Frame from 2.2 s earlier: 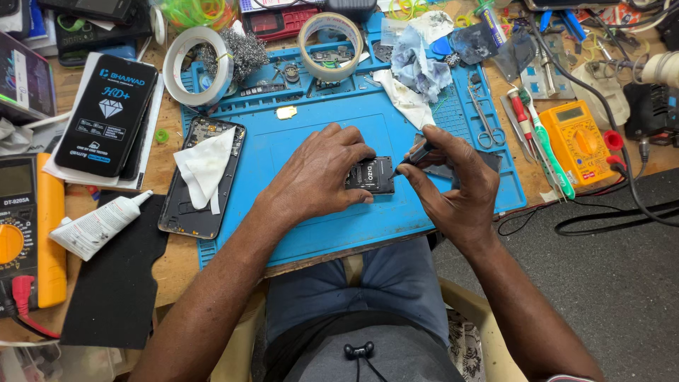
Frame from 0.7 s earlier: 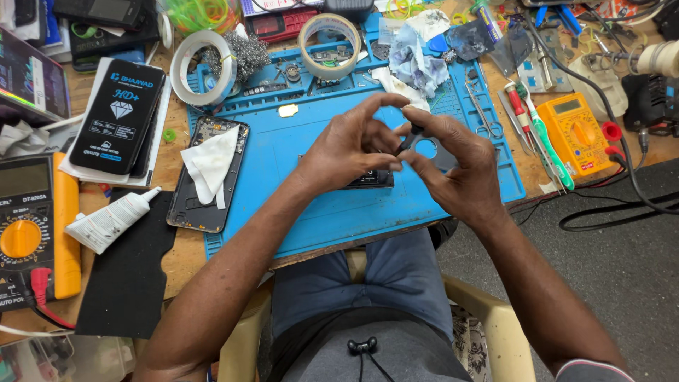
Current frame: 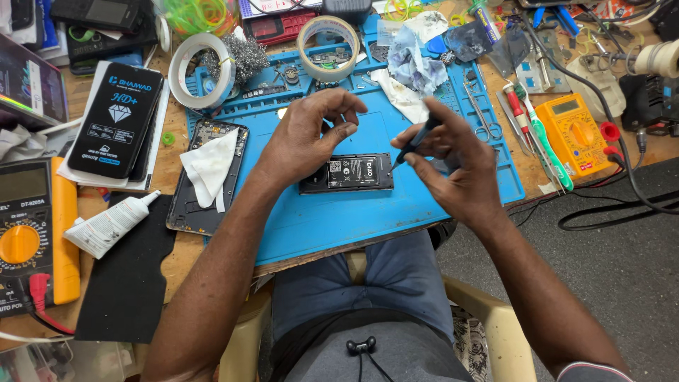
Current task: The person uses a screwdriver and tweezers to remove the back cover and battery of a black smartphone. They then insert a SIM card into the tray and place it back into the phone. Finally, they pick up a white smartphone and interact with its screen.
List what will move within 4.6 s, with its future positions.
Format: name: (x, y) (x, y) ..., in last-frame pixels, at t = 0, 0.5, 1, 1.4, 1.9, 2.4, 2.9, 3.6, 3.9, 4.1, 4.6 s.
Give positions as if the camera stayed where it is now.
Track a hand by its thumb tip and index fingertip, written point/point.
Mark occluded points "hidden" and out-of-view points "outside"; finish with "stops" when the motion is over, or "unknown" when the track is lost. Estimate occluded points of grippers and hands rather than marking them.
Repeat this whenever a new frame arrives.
black precision screwdriver: (415, 141) (387, 100) (413, 125) (412, 125) (405, 131) (405, 120) (405, 128) (405, 125) (406, 128) (408, 125) (425, 112)
black DIZO phone with open back: (346, 173) (346, 173) (358, 172) (363, 172) (365, 175) (354, 176) stops
left hand: (354, 128)/(362, 111) (355, 141)/(352, 134) (369, 195)/(368, 152) (375, 200)/(371, 156) (375, 198)/(372, 158) (398, 138)/(413, 105) (405, 155)/(398, 112) (402, 150)/(407, 108) (406, 149)/(406, 114) (395, 152)/(400, 114) (364, 139)/(371, 132)
right hand: (409, 157)/(427, 98) (379, 116)/(406, 53) (404, 141)/(426, 90) (392, 143)/(422, 96) (390, 146)/(409, 98) (393, 145)/(405, 89) (406, 128)/(405, 84) (398, 141)/(405, 90) (392, 154)/(411, 90) (398, 149)/(413, 88) (408, 134)/(453, 68)

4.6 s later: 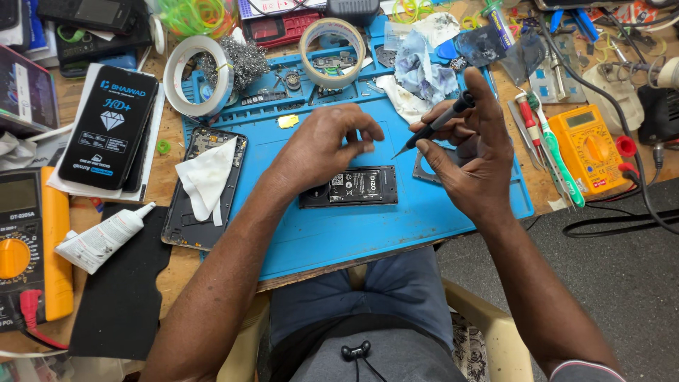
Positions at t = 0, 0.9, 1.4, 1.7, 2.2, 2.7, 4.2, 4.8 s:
black precision screwdriver: (436, 124) (392, 147) (417, 140) (387, 153) hidden hidden (359, 144) (318, 174)
black DIZO phone with open back: (349, 187) (354, 190) (356, 193) (352, 188) (342, 197) (337, 203) (336, 213) (309, 219)
left hand: (371, 148)/(378, 141) (334, 219)/(337, 172) (319, 223)/(319, 162) (318, 218)/(312, 154) (307, 198)/(309, 141) (270, 144)/(276, 133) (317, 234)/(297, 170) (314, 233)/(298, 173)
right hand: (417, 146)/(468, 81) (381, 162)/(402, 107) (392, 154)/(446, 102) (394, 165)/(389, 99) (357, 195)/(304, 185) (301, 203)/(286, 208) (352, 152)/(357, 131) (311, 185)/(306, 136)

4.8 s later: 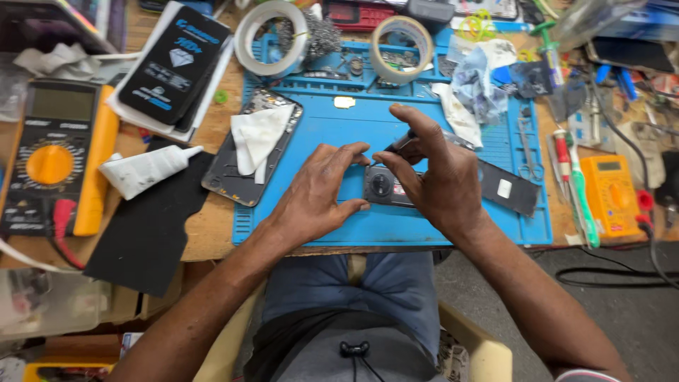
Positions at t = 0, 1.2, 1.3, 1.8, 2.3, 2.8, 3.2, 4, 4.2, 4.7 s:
black precision screwdriver: (397, 146) (388, 130) (390, 130) (393, 128) (396, 126) (439, 114) (493, 102) (403, 168) (395, 165) (383, 163)
black DIZO phone with open back: (393, 186) (424, 193) (424, 193) (424, 193) (424, 193) (424, 193) (424, 193) (413, 187) (413, 182) (409, 177)
left hand: (369, 208)/(369, 145) (387, 165)/(385, 105) (388, 156)/(389, 89) (390, 161)/(386, 98) (388, 153)/(388, 104) (374, 150)/(383, 137) (400, 127)/(413, 126) (363, 201)/(377, 159) (368, 197)/(380, 154) (368, 181)/(376, 127)
right hand: (382, 158)/(399, 105) (386, 149)/(384, 86) (386, 149)/(387, 88) (389, 150)/(393, 86) (385, 151)/(396, 87) (417, 129)/(473, 59) (471, 110)/(551, 58) (388, 182)/(406, 131) (378, 184)/(391, 138) (378, 187)/(376, 137)

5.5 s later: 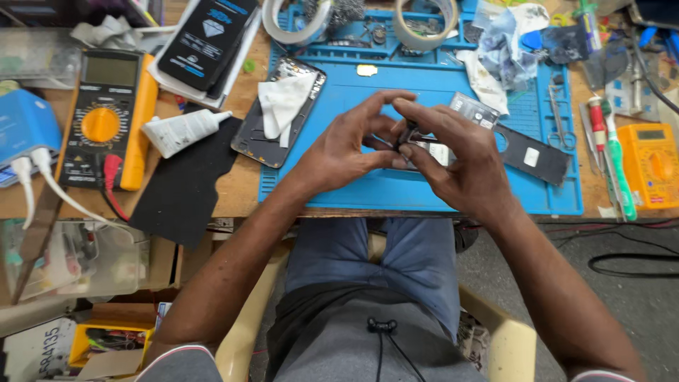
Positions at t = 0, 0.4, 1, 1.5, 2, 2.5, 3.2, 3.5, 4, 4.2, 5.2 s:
black precision screwdriver: (405, 134) (413, 136) (413, 137) (453, 111) (538, 94) (532, 135) (539, 139) (517, 130) (502, 144) (479, 153) (523, 169)
black DIZO phone with open back: (430, 156) (430, 156) (430, 156) (430, 156) (430, 156) (424, 156) (421, 156) (418, 154) (418, 153) stops
left hand: (405, 164)/(409, 96) (402, 158)/(411, 98) (386, 154)/(398, 108) (394, 160)/(400, 143) (427, 102)/(438, 99) (397, 176)/(414, 123) (393, 172)/(409, 124) (393, 172)/(406, 121) (390, 172)/(403, 118) (389, 171)/(401, 117) (389, 173)/(397, 112)
right hand: (401, 152)/(401, 99) (405, 150)/(411, 92) (398, 158)/(418, 87) (430, 135)/(494, 66) (500, 111)/(608, 63) (494, 146)/(596, 125) (503, 146)/(609, 135) (479, 147)/(576, 115) (467, 162)/(550, 128) (455, 175)/(521, 139) (493, 180)/(566, 161)

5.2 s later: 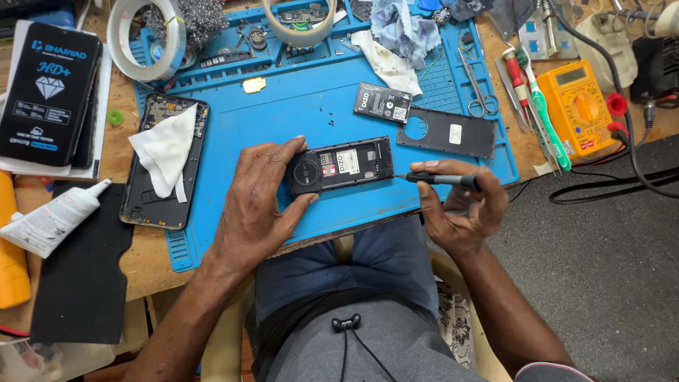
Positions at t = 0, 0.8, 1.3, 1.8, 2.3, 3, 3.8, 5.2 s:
black precision screwdriver: (440, 179) (468, 93) (472, 116) stops
black DIZO phone with open back: (341, 166) (341, 170) (330, 139) (320, 133) (322, 137) (304, 130) (315, 133) (327, 114)
left hand: (314, 201)/(300, 139) (305, 190)/(305, 146) (309, 121)/(301, 85) (302, 53)/(310, 70) (306, 52)/(311, 72) (274, 55)/(284, 72) (281, 55)/(290, 74) (253, 64)/(312, 54)
right hand: (422, 184)/(479, 164) (465, 111)/(463, 75) (380, 177)/(382, 153) (349, 187)/(339, 170) (343, 184)/(336, 156) (327, 204)/(321, 173) (332, 190)/(326, 162) (361, 170)/(346, 141)

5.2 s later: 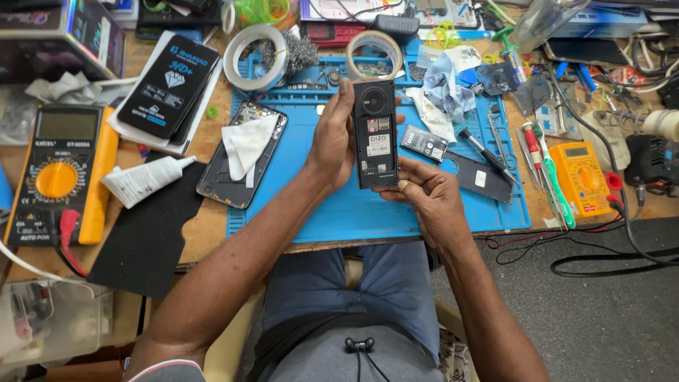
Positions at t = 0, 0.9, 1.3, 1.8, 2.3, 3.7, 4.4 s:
black DIZO phone with open back: (376, 135) (381, 131) (356, 120) (353, 123) (365, 130) (376, 144) (367, 140)
black DIZO phone battery: (424, 143) (424, 143) (425, 138) (435, 116) (423, 123) (431, 127) (431, 127)
left hand: (342, 81)/(382, 84) (347, 75)/(399, 74) (312, 72)/(360, 58) (311, 69)/(360, 57) (316, 76)/(365, 60) (342, 90)/(402, 80) (341, 89)/(365, 94)
right hand: (400, 181)/(389, 157) (400, 178)/(388, 155) (437, 152)/(443, 125) (447, 123)/(445, 107) (426, 140)/(422, 123) (383, 180)/(378, 161) (383, 183)/(380, 157)

